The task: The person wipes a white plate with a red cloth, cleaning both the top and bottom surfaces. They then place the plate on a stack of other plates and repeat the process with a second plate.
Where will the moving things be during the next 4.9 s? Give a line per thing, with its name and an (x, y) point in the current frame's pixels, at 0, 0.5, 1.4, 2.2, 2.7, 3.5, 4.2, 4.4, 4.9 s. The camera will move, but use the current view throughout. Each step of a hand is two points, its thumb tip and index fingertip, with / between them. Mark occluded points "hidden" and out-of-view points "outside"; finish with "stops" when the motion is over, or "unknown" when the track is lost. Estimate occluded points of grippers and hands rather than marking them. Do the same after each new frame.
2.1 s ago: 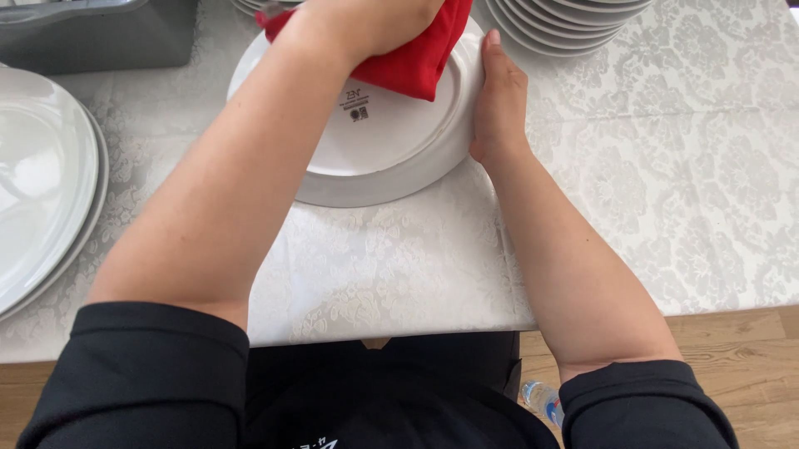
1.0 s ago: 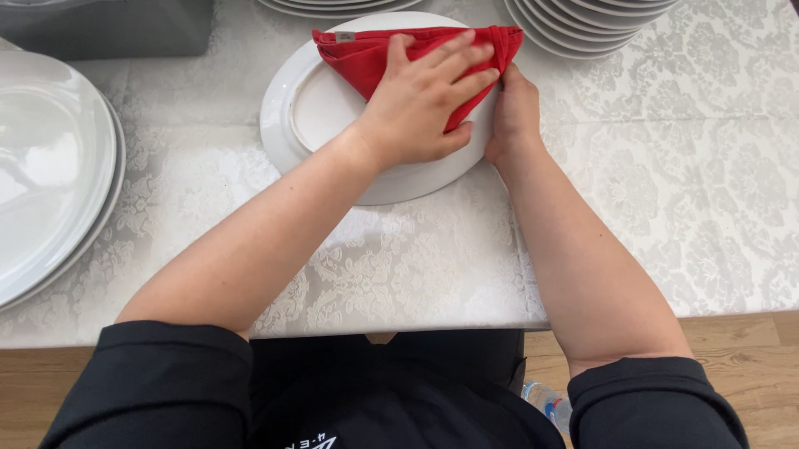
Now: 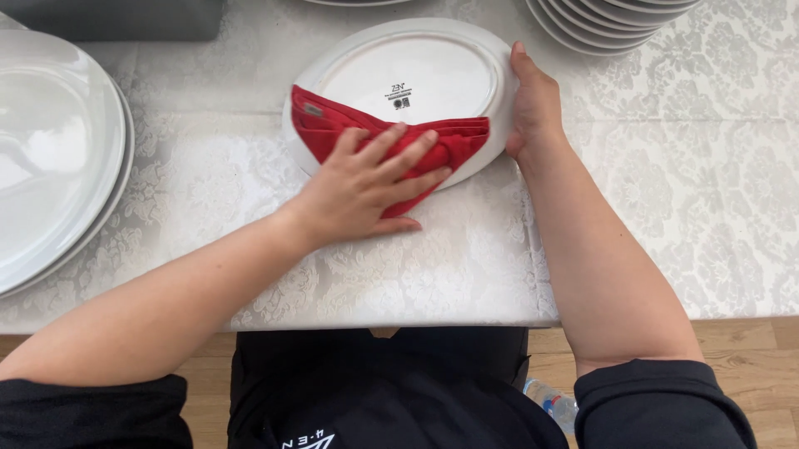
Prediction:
red cloth: (387, 150) (316, 97) (380, 128) (414, 96) (333, 113) (401, 41) (316, 116) (353, 139) (422, 117)
left hand: (422, 228)/(448, 167) (350, 117)/(360, 73) (417, 168)/(452, 130) (462, 136)/(495, 91) (366, 137)/(383, 91) (449, 46)/(452, 13) (372, 145)/(366, 81) (417, 184)/(432, 129) (475, 153)/(508, 98)
right hand: (517, 44)/(492, 62) (516, 43)/(494, 63) (512, 48)/(490, 72) (503, 46)/(485, 66) (497, 47)/(486, 70) (509, 44)/(487, 58) stops

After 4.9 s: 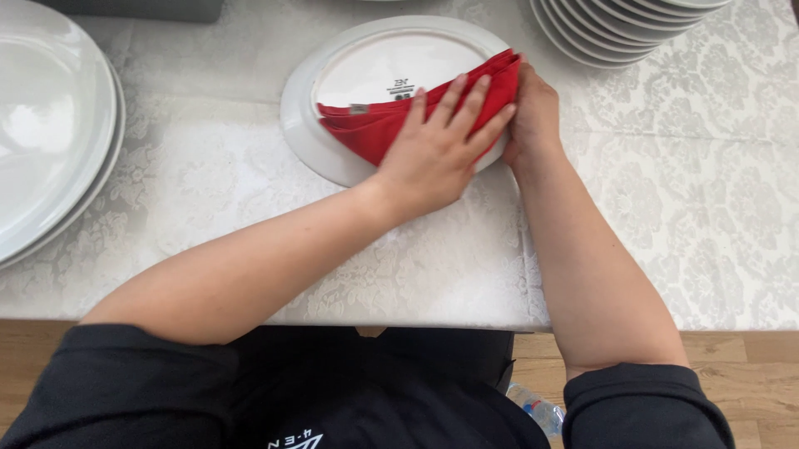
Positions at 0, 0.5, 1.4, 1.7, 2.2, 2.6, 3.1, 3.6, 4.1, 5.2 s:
red cloth: (424, 118) (273, 41) (247, 93) (245, 98) (202, 21) (210, 52) (216, 56) (272, 69) (282, 83) (271, 71)
white oval plate: (402, 102) (402, 89) (411, 98) (392, 108) (394, 39) (419, 35) (442, 17) (424, 40) (415, 89) (376, 97)
left hand: (475, 158)/(512, 106) (232, 6)/outside (337, 143)/(353, 152) (341, 156)/(352, 167) (194, 28)/outside outside outside/(193, 10) (250, 4)/(262, 23) (301, 47)/(301, 48) (268, 9)/(267, 29)
right hand: (518, 55)/(509, 78) (546, 34)/(519, 61) outside/(519, 22) (521, 52)/(492, 67) (558, 31)/(527, 4) (600, 17)/outside (635, 18)/outside (582, 26)/outside (569, 3)/outside (455, 77)/(447, 76)

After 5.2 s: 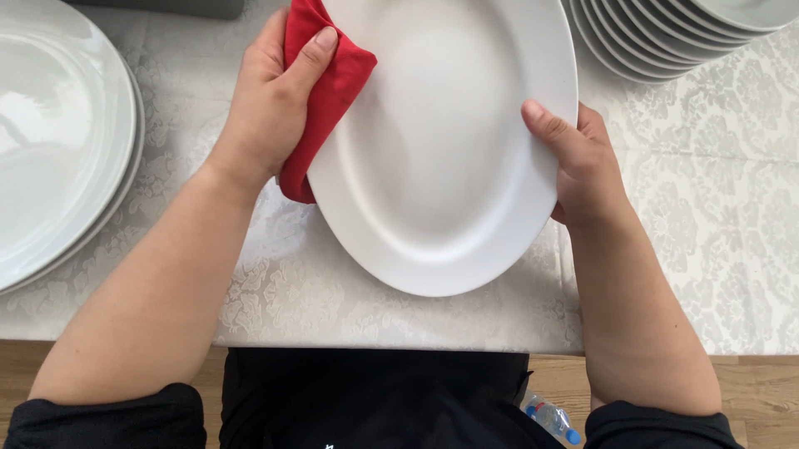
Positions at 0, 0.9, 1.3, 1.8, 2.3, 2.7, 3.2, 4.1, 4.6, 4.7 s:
red cloth: (327, 94) (264, 67) (301, 80) (344, 97) (353, 122) (294, 77) (303, 82) (325, 65) (381, 122) (381, 132)
white oval plate: (437, 125) (426, 86) (484, 106) (507, 79) (442, 191) (437, 58) (456, 51) (495, 74) (478, 101) (474, 103)
left hand: (331, 29)/(326, 49) outside/(252, 6) (309, 11)/(317, 5) (351, 48)/(337, 67) (376, 80)/(362, 95) (265, 6)/(279, 12) (278, 14)/(287, 19) (319, 27)/outside (380, 139)/(398, 117) (393, 156)/(406, 129)
right hand: (527, 110)/(508, 101) (551, 103)/(550, 57) (726, 59)/outside (569, 134)/(565, 83) (530, 156)/(492, 145) (648, 112)/(541, 49) (521, 146)/(543, 94) (620, 80)/(574, 46) (590, 85)/(542, 59) (590, 87)/(544, 63)

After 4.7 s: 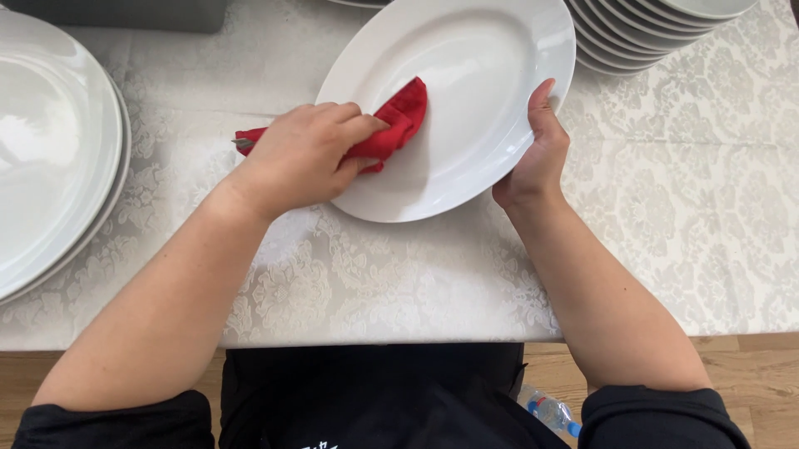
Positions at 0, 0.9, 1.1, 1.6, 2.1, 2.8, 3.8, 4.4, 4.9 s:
red cloth: (356, 135) (425, 46) (376, 75) (392, 175) (444, 51) (390, 172) (343, 121) (466, 107) (440, 139)
left hand: (369, 157)/(381, 131) (447, 50)/(458, 18) (383, 95)/(392, 69) (403, 202)/(431, 173) (465, 67)/(490, 25) (398, 197)/(433, 173) (354, 145)/(378, 110) (486, 126)/(516, 98) (440, 160)/(477, 143)
right hand: (549, 81)/(508, 61) (555, 79)/(502, 62) (555, 79)/(507, 59) (563, 83)/(513, 57) (561, 86)/(517, 56) (565, 90)/(505, 55) (553, 88)/(507, 63) (558, 96)/(495, 75) (563, 88)/(495, 71)

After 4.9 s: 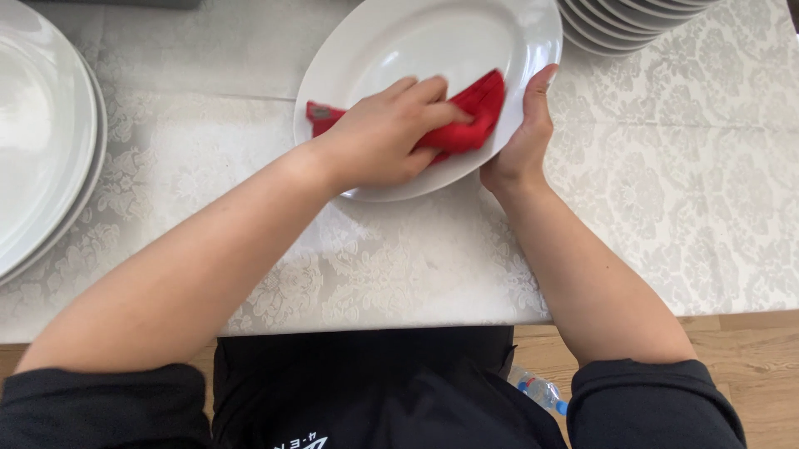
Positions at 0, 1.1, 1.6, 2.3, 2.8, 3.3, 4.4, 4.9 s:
red cloth: (431, 122) (245, 84) (246, 82) (246, 85) (248, 84) (250, 84) (257, 79) (249, 93)
white oval plate: (427, 85) outside outside outside outside outside stops
left hand: (431, 144)/(468, 126) (264, 81)/(262, 60) (266, 82)/(264, 66) (267, 83)/(266, 64) (269, 84)/(263, 62) (267, 82)/(265, 68) (298, 110)/(267, 34) (278, 132)/(299, 63)
right hand: (556, 68)/(487, 51) outside outside outside outside outside outside unknown

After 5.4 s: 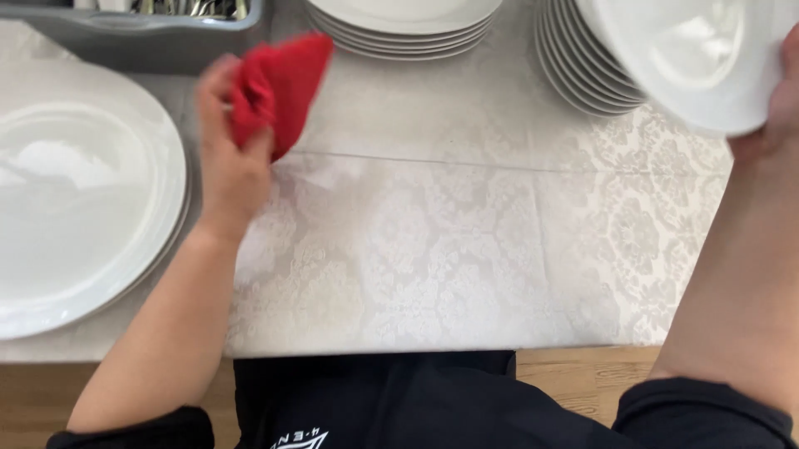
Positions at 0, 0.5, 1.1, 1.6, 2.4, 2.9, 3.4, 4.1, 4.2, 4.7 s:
red cloth: (275, 94) (376, 118) (390, 174) (388, 220) (470, 146) (379, 165) (475, 135) (363, 101) (381, 95) (483, 157)
white oval plate: (527, 103) (455, 147) (451, 162) (427, 190) (439, 157) stops
left hand: (263, 129)/(245, 74) (370, 151)/(360, 100) (416, 233)/(429, 180) (396, 274)/(418, 229) (507, 191)/(519, 149) (408, 221)/(422, 176) (506, 191)/(524, 149) (394, 139)/(404, 102) (416, 126)/(423, 87) (517, 215)/(531, 172)

